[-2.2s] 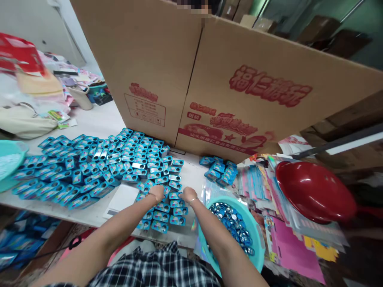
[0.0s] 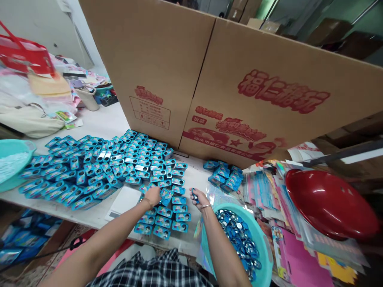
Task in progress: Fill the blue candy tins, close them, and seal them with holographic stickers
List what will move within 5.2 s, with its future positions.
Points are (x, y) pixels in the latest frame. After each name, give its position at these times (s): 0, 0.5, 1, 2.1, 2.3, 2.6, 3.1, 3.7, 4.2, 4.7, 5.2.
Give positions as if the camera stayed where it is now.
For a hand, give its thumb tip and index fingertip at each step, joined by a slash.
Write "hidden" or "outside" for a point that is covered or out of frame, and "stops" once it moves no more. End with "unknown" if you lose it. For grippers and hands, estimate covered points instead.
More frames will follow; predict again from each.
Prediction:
handful of blue and silver round lids: (194, 198) hidden hidden hidden hidden (185, 190) (181, 188) (176, 179) (177, 183) (175, 183) (162, 201)
left hand: (162, 195)/(159, 194) (160, 198)/(157, 196) (156, 194)/(152, 199) (152, 190)/(151, 192) (158, 188)/(155, 188) (159, 189)/(156, 187) (160, 187)/(156, 188) (129, 198)/(135, 192) (127, 200)/(132, 197) (128, 200)/(133, 200) (135, 199)/(138, 197)
right hand: (190, 188)/(189, 190) (181, 181)/(184, 180) (184, 179)/(186, 183) (167, 177)/(171, 176) unknown

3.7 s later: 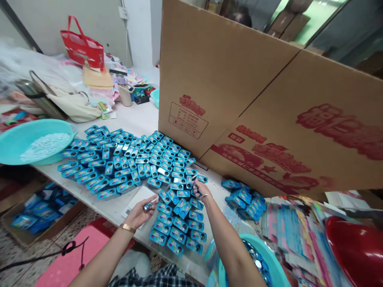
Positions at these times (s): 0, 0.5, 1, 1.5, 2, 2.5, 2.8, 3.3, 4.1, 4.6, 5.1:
handful of blue and silver round lids: (197, 191) (196, 194) (197, 195) (182, 211) hidden hidden hidden hidden hidden (190, 227) (195, 235)
handful of blue and silver round lids: (148, 207) (145, 209) (147, 213) (154, 210) hidden hidden hidden hidden (140, 228) (146, 238) (165, 231)
left hand: (152, 200)/(157, 195) (150, 202)/(153, 199) (153, 202)/(156, 203) (159, 203)/(161, 201) (162, 198)/(162, 196) (167, 198)/(160, 197) (165, 193)/(161, 195) (161, 194)/(156, 199) (145, 214)/(149, 217) (154, 230)/(158, 227) (172, 222)/(172, 223)
right hand: (194, 179)/(192, 183) (189, 182)/(191, 183) (194, 184)/(192, 186) (180, 200)/(177, 204) (168, 205)/(172, 205) (168, 206)/(172, 203) (169, 206)/(172, 204) (183, 216)/(181, 215) (169, 215)/(174, 212) (185, 212)/(184, 218) (197, 228)/(201, 226)

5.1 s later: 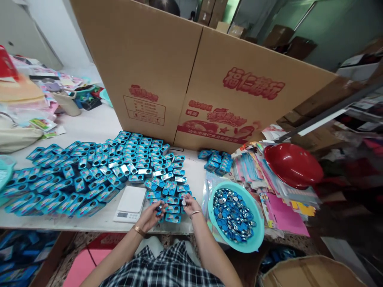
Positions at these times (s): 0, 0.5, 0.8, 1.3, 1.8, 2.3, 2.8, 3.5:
handful of blue and silver round lids: (159, 211) (152, 214) (150, 216) (151, 217) (160, 222) (152, 221) (149, 219) hidden
left hand: (162, 202)/(163, 203) (157, 204)/(156, 205) (154, 205)/(155, 206) (155, 208)/(155, 207) (167, 206)/(168, 213) (159, 207)/(161, 207) (156, 211)/(157, 209) unknown
right hand: (185, 197)/(188, 194) (185, 199)/(180, 196) (178, 200)/(179, 196) (176, 200)/(181, 196) (163, 215)/(164, 211) (179, 209)/(179, 204) (179, 209)/(179, 208) (184, 205)/(186, 205)

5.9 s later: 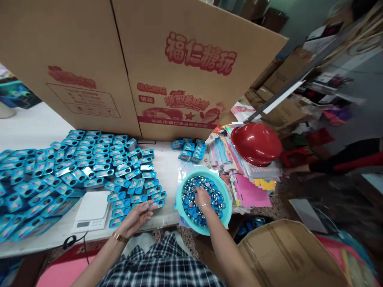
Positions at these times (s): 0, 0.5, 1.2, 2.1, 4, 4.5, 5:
left hand: (150, 205)/(153, 202) (155, 188)/(157, 188) (159, 187)/(156, 185) (159, 187)/(157, 185) (139, 172)/(139, 172) (129, 161)/(126, 161) (128, 170)/(123, 169)
right hand: (197, 193)/(194, 191) (183, 193)/(182, 195) unknown

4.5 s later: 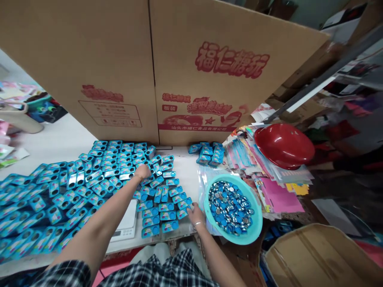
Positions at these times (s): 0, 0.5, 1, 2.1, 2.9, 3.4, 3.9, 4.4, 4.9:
handful of blue and silver round lids: hidden hidden hidden hidden (241, 193) (173, 176) (168, 172) (167, 167) (169, 162)
handful of blue and silver round lids: hidden hidden hidden hidden hidden hidden (149, 190) (139, 190) hidden
left hand: (152, 169)/(149, 169) (152, 178)/(147, 178) (219, 203)/(218, 198) (156, 187)/(157, 184) (151, 170)/(148, 170) (162, 172)/(166, 176) (146, 179)/(152, 178) (140, 178)/(143, 178) (144, 170)/(144, 169)
right hand: (190, 209)/(191, 205) (233, 204)/(229, 201) (230, 202)/(233, 194) unknown

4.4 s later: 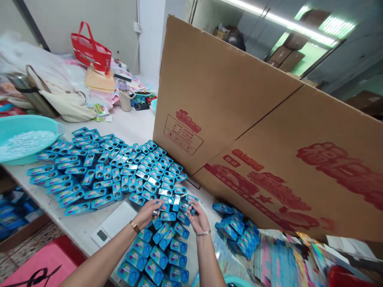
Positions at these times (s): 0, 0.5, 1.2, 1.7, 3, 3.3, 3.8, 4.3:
handful of blue and silver round lids: (192, 210) (196, 205) (190, 191) hidden hidden (203, 212) (196, 217) (206, 219)
left hand: (164, 202)/(165, 202) (168, 192)/(169, 190) (171, 192)/(169, 189) (172, 192)/(169, 189) (165, 186)/(166, 192) (171, 185)/(168, 185) (171, 185)/(168, 183) (168, 181)/(166, 186)
right hand: (193, 205)/(193, 199) (195, 199)/(195, 194) (185, 187)/(186, 186) (182, 188)/(183, 188) (200, 197)/(200, 198) (202, 208)/(200, 204) (190, 204)/(190, 207) (199, 210)/(199, 210)

